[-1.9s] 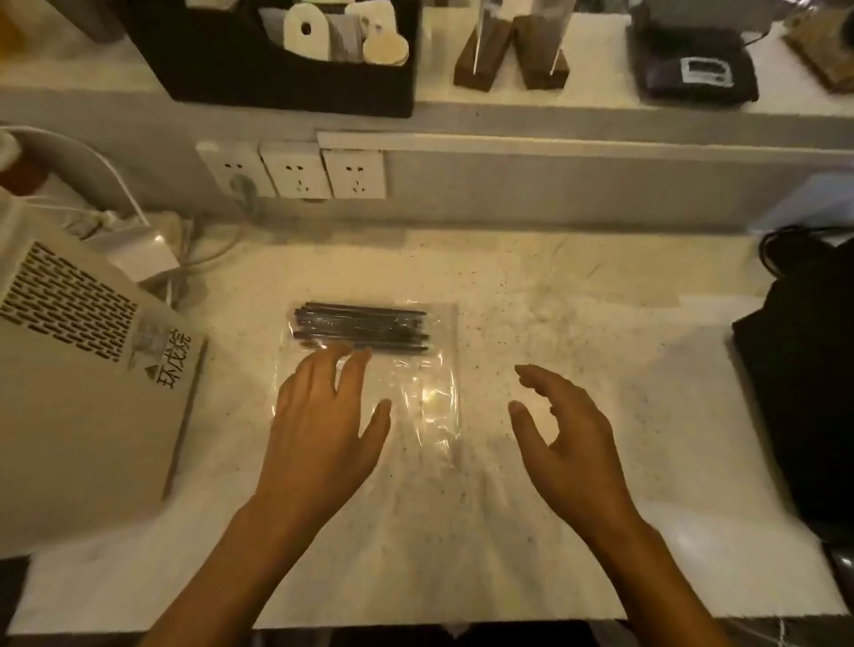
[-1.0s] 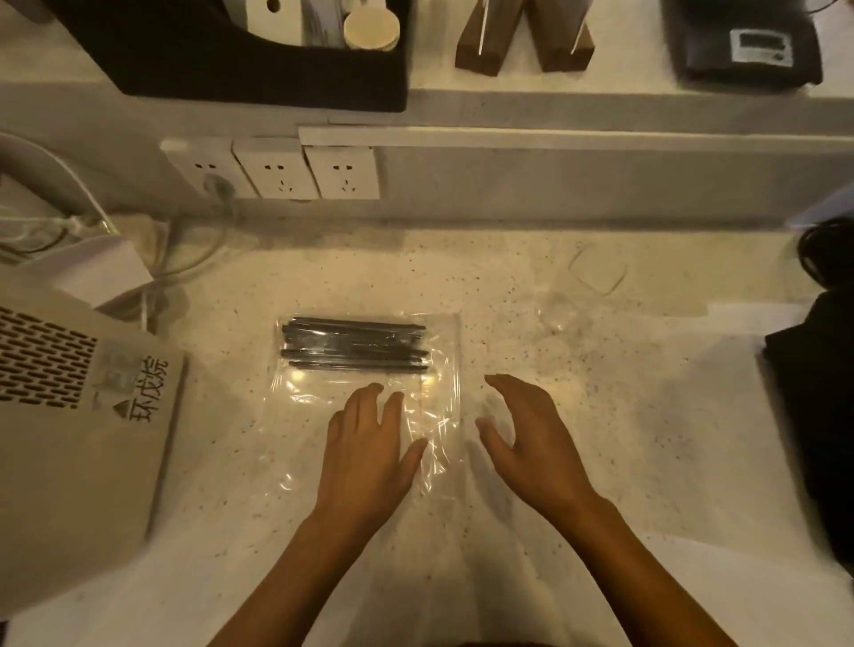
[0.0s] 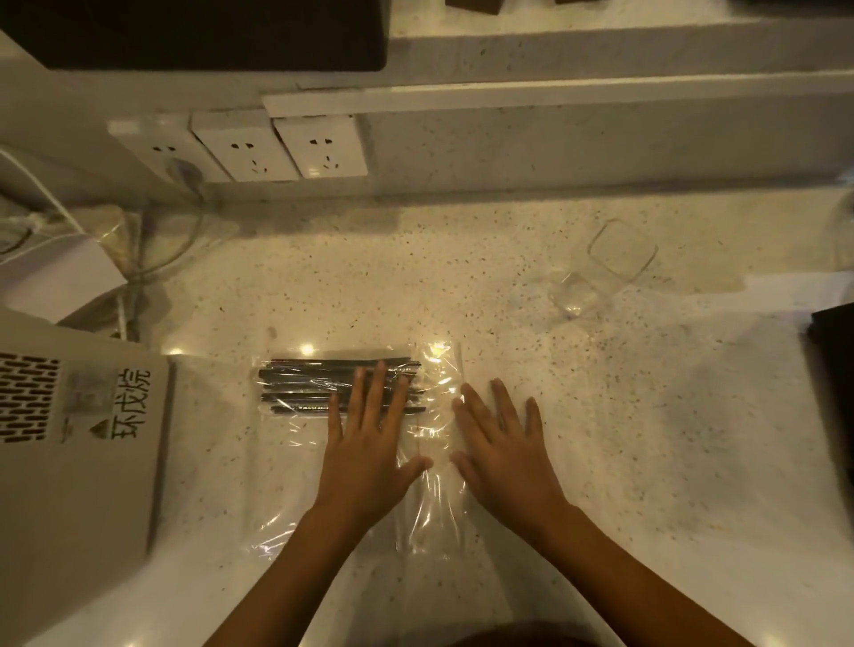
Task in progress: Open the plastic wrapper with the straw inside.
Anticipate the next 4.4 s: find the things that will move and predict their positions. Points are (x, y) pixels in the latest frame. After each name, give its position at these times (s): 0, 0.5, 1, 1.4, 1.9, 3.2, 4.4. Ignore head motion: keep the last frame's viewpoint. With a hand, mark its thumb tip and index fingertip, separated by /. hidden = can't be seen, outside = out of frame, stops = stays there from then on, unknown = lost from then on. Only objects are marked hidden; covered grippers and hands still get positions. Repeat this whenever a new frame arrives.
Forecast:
clear plastic bag: (354, 440) (354, 440) (349, 469) stops
left hand: (433, 461)/(398, 377) (433, 474)/(396, 389) (435, 474)/(394, 390) (433, 473)/(388, 392) (425, 481)/(379, 399) (420, 483)/(373, 402) (412, 467)/(365, 395)
right hand: (453, 457)/(462, 405) (480, 387)/(469, 359) (448, 327)/(428, 340) (435, 343)/(464, 354) (430, 376)/(441, 380) (417, 383)/(434, 380) (434, 405)/(449, 411)

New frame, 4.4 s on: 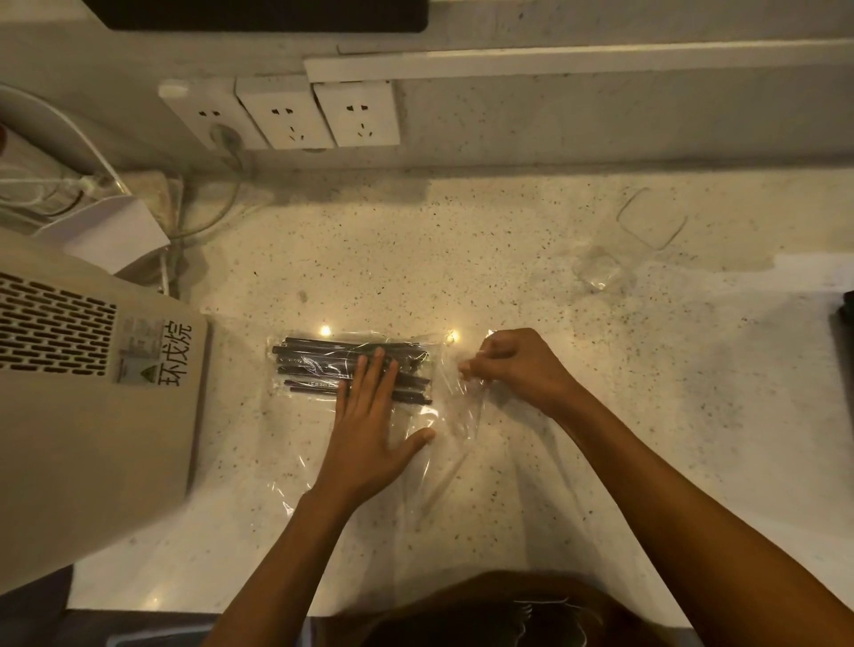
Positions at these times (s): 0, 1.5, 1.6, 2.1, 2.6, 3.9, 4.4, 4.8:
clear plastic bag: (374, 420) (400, 431) (402, 434) (402, 435) (397, 420) (412, 450) (399, 454) (389, 455)
bundle of black straws: (351, 370) (351, 370) (351, 370) (351, 370) (351, 370) (423, 424) (414, 432) (415, 434)
left hand: (434, 426)/(390, 358) (423, 409)/(394, 358) (425, 411)/(395, 359) (433, 442)/(417, 381) (364, 505)/(353, 470) (320, 449)/(326, 441) (310, 438)/(316, 428) (305, 440)/(307, 428)
right hand: (458, 367)/(472, 374) (500, 456)/(491, 459) (504, 455)/(491, 457) (517, 456)/(493, 471) (519, 451)/(506, 440) (499, 430)/(495, 424) (468, 430)/(463, 421) (462, 428)/(457, 423)

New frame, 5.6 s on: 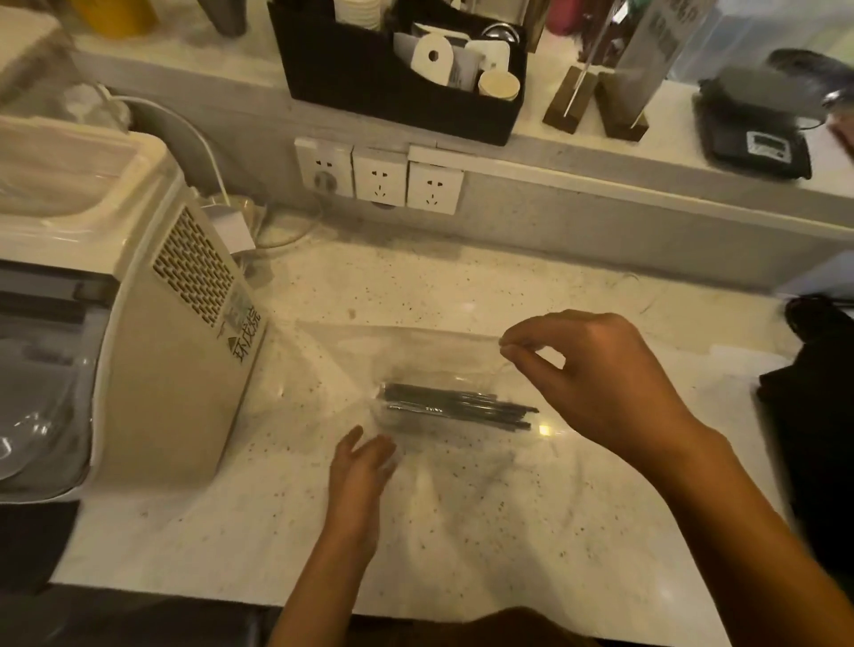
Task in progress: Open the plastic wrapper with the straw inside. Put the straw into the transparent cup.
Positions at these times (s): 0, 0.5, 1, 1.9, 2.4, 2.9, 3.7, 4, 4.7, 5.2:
clear plastic bag: (440, 367) (449, 353) (542, 360) (463, 341) (465, 329) (485, 341) (511, 345) (543, 354) (548, 360) (617, 297)
bundle of black straws: (456, 406) (447, 400) (507, 422) (408, 415) (402, 418) (407, 425) (432, 419) (415, 417) (437, 409) (430, 358)
transparent cup: (619, 308) (619, 308) (619, 308) (619, 308) (621, 337) (637, 432) (640, 447) stops
left hand: (392, 441)/(375, 427) (438, 404)/(447, 377) (524, 418)/(504, 381) (439, 395)/(443, 384) (454, 397)/(439, 381) (465, 414)/(445, 396) (493, 409)/(485, 392) (470, 409)/(464, 387) (506, 410)/(498, 375) (538, 366)/(537, 349)
right hand: (510, 345)/(499, 340) (515, 329)/(506, 327) (643, 337)/(621, 326) (633, 317)/(665, 276) (609, 344)/(626, 304) (621, 445)/(629, 385) (752, 307)/(736, 202) (696, 288)/(668, 289) (672, 287)/(655, 295) (798, 309)/(787, 322)

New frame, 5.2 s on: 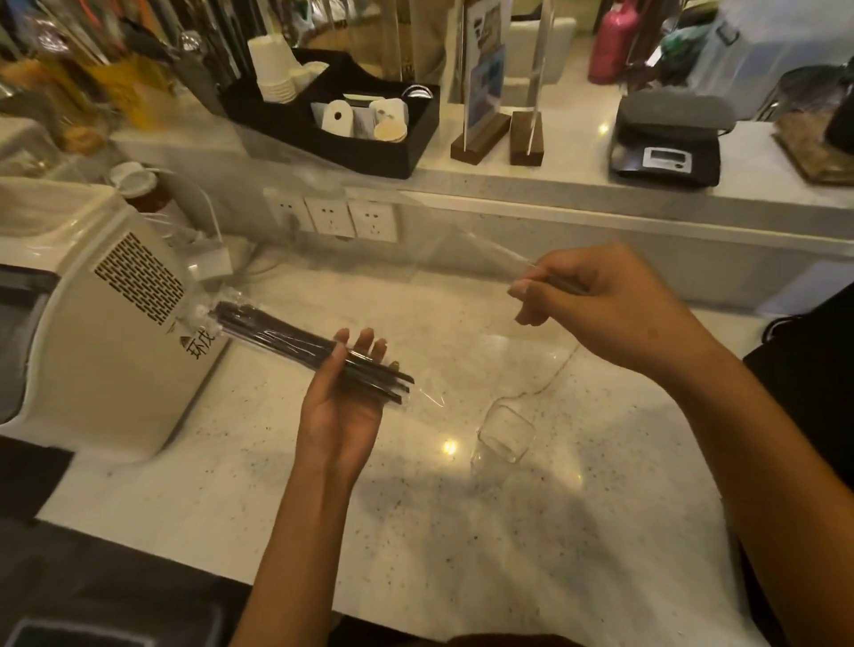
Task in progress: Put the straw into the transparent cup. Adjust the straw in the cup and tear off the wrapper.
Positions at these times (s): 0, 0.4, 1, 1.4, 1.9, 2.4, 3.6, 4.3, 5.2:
clear plastic bag: (380, 280) (396, 253) (462, 256) (495, 242) (552, 257) (591, 277) (631, 306) (652, 303) (733, 229)
bundle of black straws: (312, 351) (321, 330) (351, 311) (373, 296) (413, 290) (456, 337) (502, 402) (507, 422) (507, 422)
left hand: (349, 345)/(355, 333) (369, 333)/(374, 318) (410, 324)/(411, 310) (431, 317)/(434, 302) (467, 318)/(471, 301) (490, 328)/(486, 307) (520, 337)/(517, 314) (483, 340)/(502, 330) (493, 190)/(498, 193)
right hand: (518, 284)/(513, 297) (565, 299)/(552, 310) (605, 346)/(589, 355) (640, 368)/(614, 373) (659, 415)/(627, 417) (672, 439)/(639, 437) (698, 447)/(670, 438) (697, 442)/(673, 435) (826, 388)/(764, 374)

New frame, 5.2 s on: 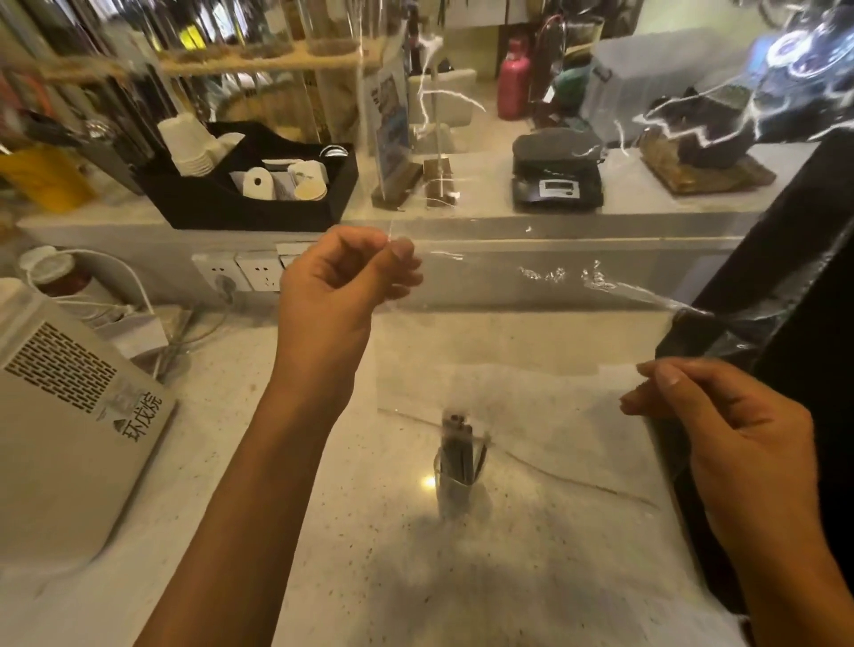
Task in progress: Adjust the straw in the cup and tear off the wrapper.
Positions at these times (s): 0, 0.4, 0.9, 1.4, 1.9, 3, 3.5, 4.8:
clear plastic bag: (560, 267) (412, 332) (253, 465) (252, 488) (242, 474) (251, 470) stops
bundle of black straws: (456, 456) (456, 456) (456, 456) (456, 456) (456, 456) (464, 430) (462, 438) (464, 443)
transparent cup: (458, 483) (458, 483) (458, 483) (458, 483) (458, 483) (455, 464) stops
left hand: (393, 247)/(398, 249) (260, 322)/(275, 331) (130, 464)/(148, 469) (184, 476)/(192, 481) (183, 453)/(174, 444) (481, 459)/(463, 438) (480, 456)/(471, 445) (501, 488)/(449, 428)
right hand: (680, 373)/(641, 369) (526, 384)/(510, 388) (357, 451)/(342, 463) (335, 485)/(326, 496) (335, 473)/(325, 477) (434, 423)/(468, 390) (426, 442)/(450, 404) (480, 428)/(486, 407)

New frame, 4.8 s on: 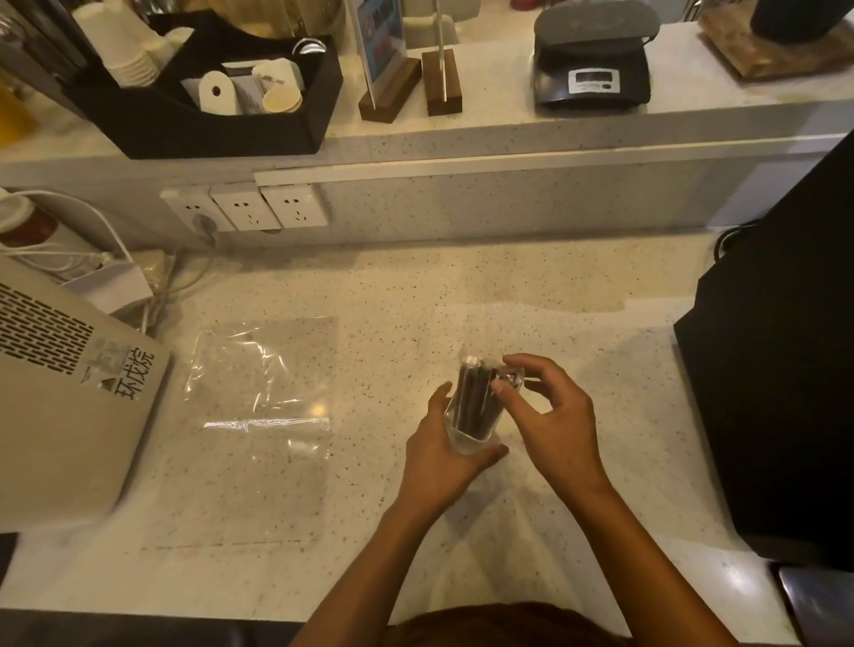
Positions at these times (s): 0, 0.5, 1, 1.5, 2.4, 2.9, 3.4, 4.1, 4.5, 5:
thick black wrapped straw: hidden hidden (502, 393) (493, 403) (523, 362) (548, 370) (542, 377) (550, 358) (501, 403) (486, 399)
left hand: (518, 443)/(459, 378) (479, 384)/(473, 364) (470, 384)/(457, 355) (471, 382)/(458, 335) (506, 390)/(496, 365) (555, 401)/(556, 396) (524, 458)/(521, 445) (446, 430)/(426, 426) (479, 417)/(438, 377) (473, 401)/(448, 381)
right hand: (495, 382)/(501, 358) (497, 381)/(497, 368) (489, 395)/(507, 356) (501, 393)/(501, 375) (546, 307)/(562, 276) (546, 232)/(570, 179) (595, 266)/(604, 238) (595, 291)/(611, 270) (506, 388)/(515, 371) (494, 383)/(495, 357)

